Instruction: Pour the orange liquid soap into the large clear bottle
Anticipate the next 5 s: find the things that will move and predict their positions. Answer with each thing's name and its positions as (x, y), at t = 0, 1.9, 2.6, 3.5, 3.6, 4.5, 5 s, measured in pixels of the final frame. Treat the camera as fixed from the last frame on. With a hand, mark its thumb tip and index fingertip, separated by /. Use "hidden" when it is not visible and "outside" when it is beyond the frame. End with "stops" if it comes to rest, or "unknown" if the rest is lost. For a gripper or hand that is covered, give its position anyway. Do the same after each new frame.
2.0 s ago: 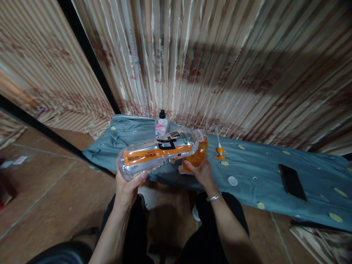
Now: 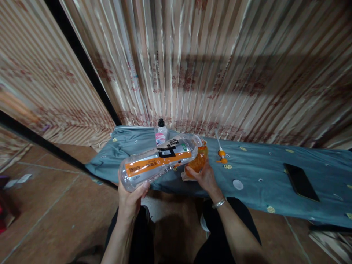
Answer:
left hand: (149, 179)/(133, 165) (152, 178)/(144, 166) (153, 179)/(145, 169) (150, 180)/(143, 176) (149, 180)/(142, 178) (150, 179)/(140, 168) (150, 178)/(140, 169)

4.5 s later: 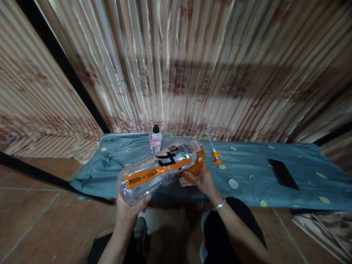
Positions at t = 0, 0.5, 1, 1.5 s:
left hand: (151, 191)/(138, 180) (151, 191)/(137, 181) (152, 192)/(137, 178) (152, 191)/(134, 171)

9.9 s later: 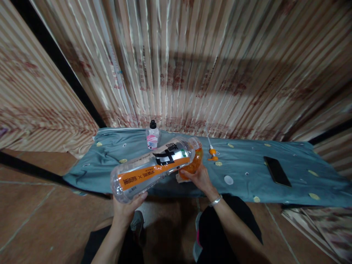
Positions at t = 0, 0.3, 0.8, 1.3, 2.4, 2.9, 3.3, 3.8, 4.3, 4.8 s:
left hand: (145, 189)/(136, 187) (145, 189)/(135, 186) (144, 189)/(137, 183) (142, 189)/(138, 181) stops

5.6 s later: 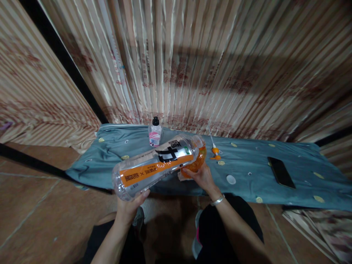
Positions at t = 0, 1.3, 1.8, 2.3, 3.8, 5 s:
large clear bottle with orange label: (155, 164) (156, 164) (158, 164) (161, 162) (163, 163) (163, 163)
left hand: (146, 187)/(141, 180) (147, 188)/(143, 178) (148, 187)/(144, 178) (151, 187)/(145, 171) (153, 186)/(149, 170) (153, 187)/(148, 174)

